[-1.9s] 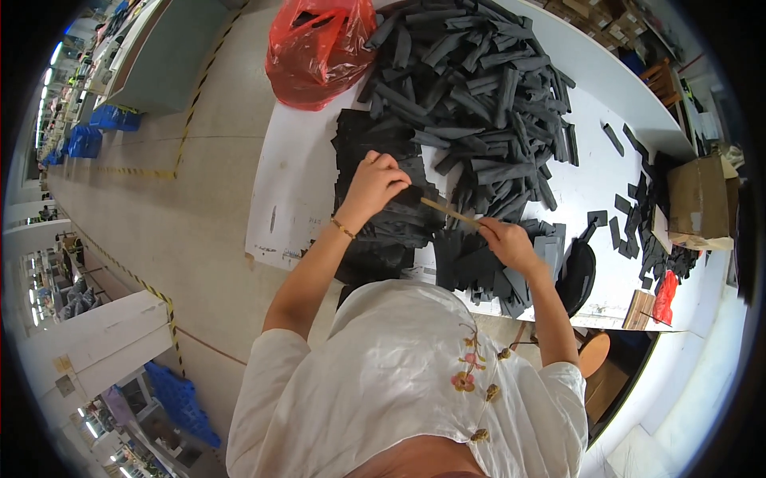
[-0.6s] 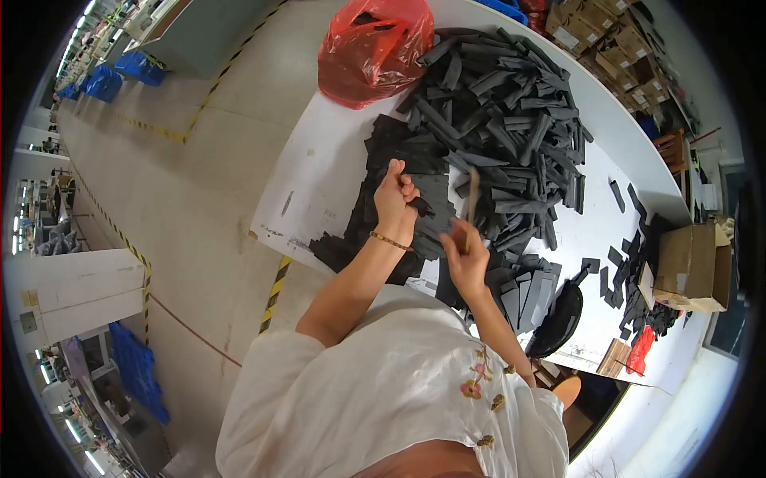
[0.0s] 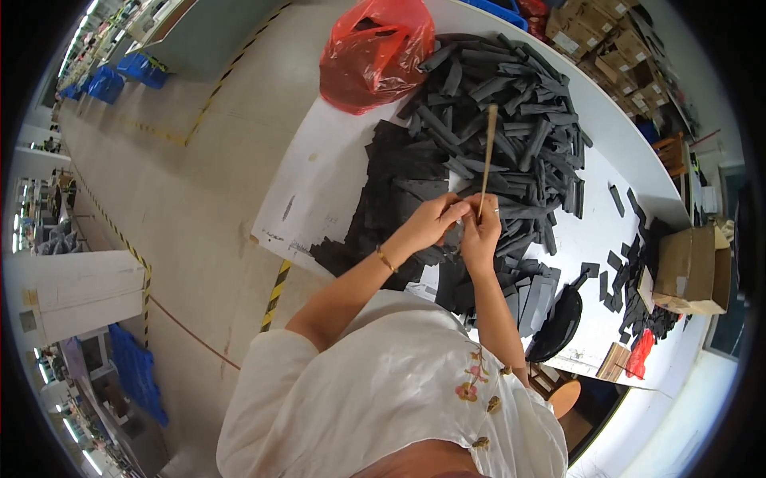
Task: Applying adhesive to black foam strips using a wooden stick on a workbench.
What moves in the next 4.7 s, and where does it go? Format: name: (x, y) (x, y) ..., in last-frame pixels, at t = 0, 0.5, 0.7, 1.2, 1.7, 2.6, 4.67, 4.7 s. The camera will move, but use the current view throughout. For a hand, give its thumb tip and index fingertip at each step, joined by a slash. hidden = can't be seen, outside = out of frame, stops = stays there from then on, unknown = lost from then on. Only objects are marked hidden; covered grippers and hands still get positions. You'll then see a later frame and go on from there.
wooden stick: (487, 161) (558, 119) (519, 127) (503, 152) (585, 152) (435, 209) (616, 137) (606, 136)
black strip: (460, 213) (493, 206) (472, 209) (452, 210) (584, 138) hidden hidden hidden
black strip: hidden hidden hidden hidden (439, 218) (443, 211) (495, 213) (496, 228)
left hand: (466, 212)/(462, 224) (438, 232)/(437, 249) (469, 185)/(471, 189) (448, 164)/(454, 172) (433, 215)/(435, 210) (452, 216)/(447, 195) (335, 254)/(337, 225) (332, 257)/(341, 226)
right hand: (469, 204)/(468, 203) (524, 157)/(516, 161) (485, 176)/(482, 180) (464, 196)/(461, 202) (583, 159)/(580, 160) (458, 238)/(456, 227) (578, 151)/(591, 153) (570, 156)/(583, 155)

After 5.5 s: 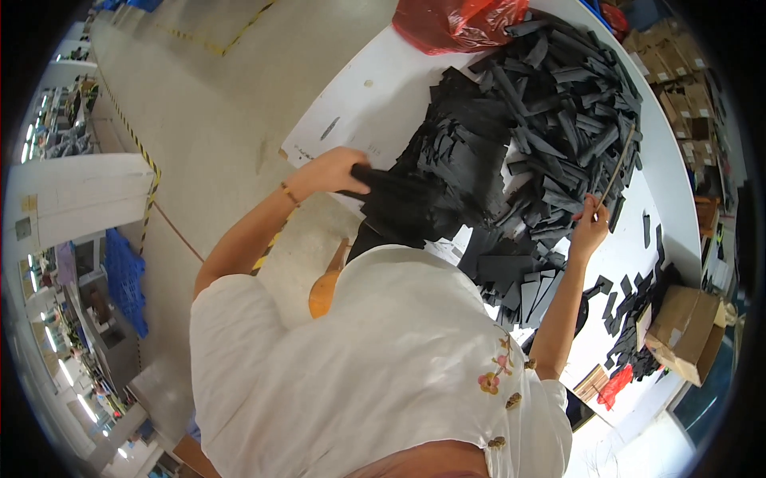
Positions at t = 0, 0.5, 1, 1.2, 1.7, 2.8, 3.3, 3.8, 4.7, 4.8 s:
wooden stick: (618, 167) (580, 189) (506, 172) (510, 182) (495, 185) (518, 193) (536, 200) (599, 239) (508, 174) (514, 160)
bunch of flat black strips: (389, 189) (466, 139) (464, 143) (464, 143) (464, 143) (464, 143) hidden hidden hidden hidden
black strip: hidden hidden hidden hidden hidden hidden (518, 165) (562, 197) (515, 180) (515, 169)
left hand: (363, 193)/(364, 175) (446, 139)/(462, 95) (379, 234)/(380, 181) (375, 242)/(378, 202) (375, 232)/(391, 219) (435, 183)/(464, 162) (504, 185)/(499, 174) (553, 198)/(548, 190) (531, 146)/(539, 143) (528, 163)/(531, 165)
right hand: (591, 199)/(588, 197) (561, 221)/(557, 219) (505, 212)/(503, 212) (507, 220)/(505, 219) (497, 224)/(496, 223) (511, 229)/(514, 227) (528, 237)/(526, 234) (605, 284)/(611, 276) (510, 223)/(507, 224) (510, 209)/(514, 209)

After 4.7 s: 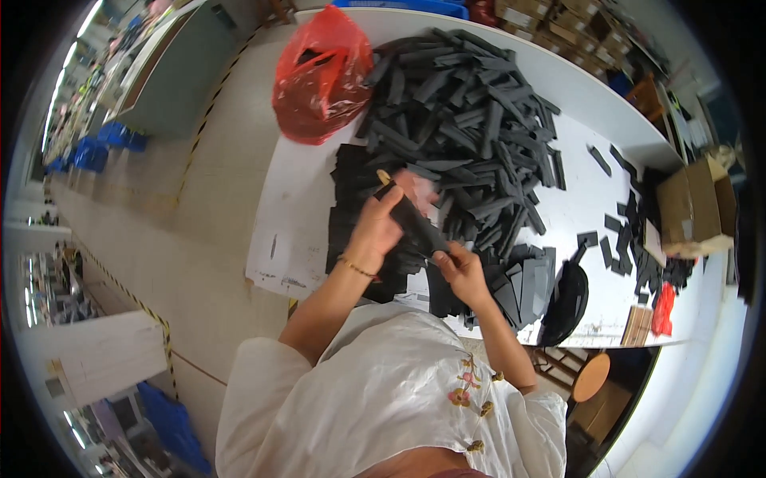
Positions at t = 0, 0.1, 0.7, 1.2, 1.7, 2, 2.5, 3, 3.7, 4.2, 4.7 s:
wooden stick: (414, 216) (412, 201) (462, 236) (476, 166) (558, 69) (525, 109) (451, 245) (400, 225) (420, 284) (415, 171) (494, 41)
black strip: (414, 220) (413, 210) (414, 239) (448, 224) (508, 98) hidden hidden hidden hidden hidden hidden
black strip: hidden hidden hidden hidden hidden hidden (396, 230) (411, 230) (356, 236) (416, 228) (470, 89)
left hand: (400, 189)/(414, 179) (417, 200)/(425, 198) (368, 163)/(379, 165) (448, 227)/(447, 245) (402, 236)/(404, 253) (373, 212)/(371, 208) (383, 235)/(380, 232) (426, 246)/(422, 241) (308, 175)/(325, 183) (420, 229)/(421, 242) (370, 227)/(369, 227)
right hand: (436, 255)/(437, 257) (429, 244)/(435, 242) (446, 265)/(452, 263) (463, 204)/(466, 210) (524, 76)/(517, 88) (509, 127)/(510, 133) (485, 261)/(484, 253) (432, 255)/(429, 238) (442, 310)/(452, 310) (420, 209)/(425, 212) (470, 63)/(468, 70)

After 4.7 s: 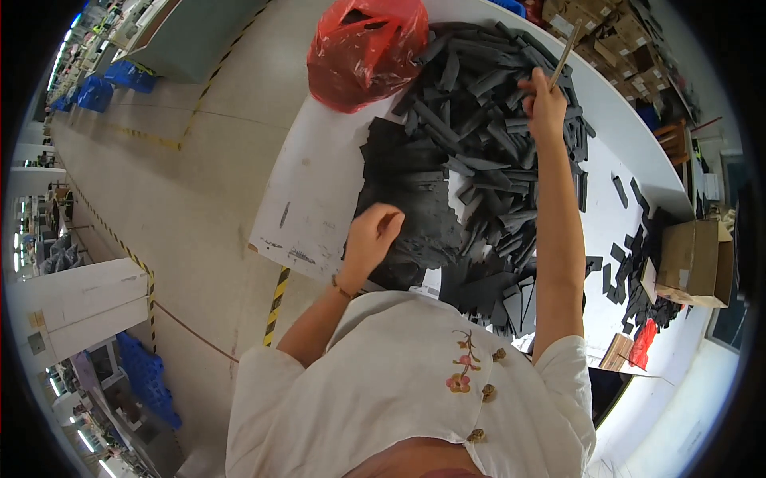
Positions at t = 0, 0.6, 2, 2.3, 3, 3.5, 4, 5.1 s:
wooden stick: (565, 56) (484, 250) (467, 229) (479, 183) (594, 93) (484, 242) (456, 245) (457, 237)
black strip: hidden (441, 221) (432, 239) (454, 227) (568, 127) hidden hidden hidden
black strip: hidden hidden hidden hidden hidden (435, 223) (443, 241) (422, 245)
left hand: (401, 219)/(400, 218) (430, 220)/(432, 217) (394, 172)/(406, 182) (461, 218)/(457, 224) (427, 233)/(424, 225) (420, 226)/(416, 224) (434, 238)/(434, 234) (381, 173)/(391, 183)
right hand: (536, 71)/(529, 75) (514, 274)/(516, 266) (451, 257)/(458, 251) (460, 226)/(460, 224) (577, 124)/(566, 130) (517, 266)/(520, 260) (488, 262)/(490, 253) (456, 270)/(460, 265)

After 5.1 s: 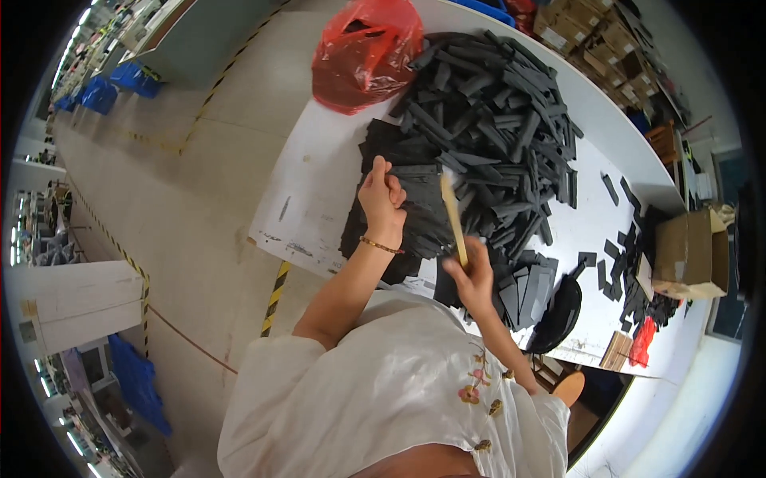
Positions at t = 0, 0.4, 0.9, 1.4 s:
wooden stick: (455, 221) (480, 157) (582, 111) (474, 231)
black strip: (421, 227) (458, 225) (562, 149) hidden
left hand: (384, 158)/(393, 170) (457, 226)/(452, 244) (421, 231)/(419, 222) (415, 210)/(415, 205)
right hand: (454, 252)/(458, 249) (470, 201)/(475, 215) (574, 142)/(569, 142) (516, 252)/(515, 243)

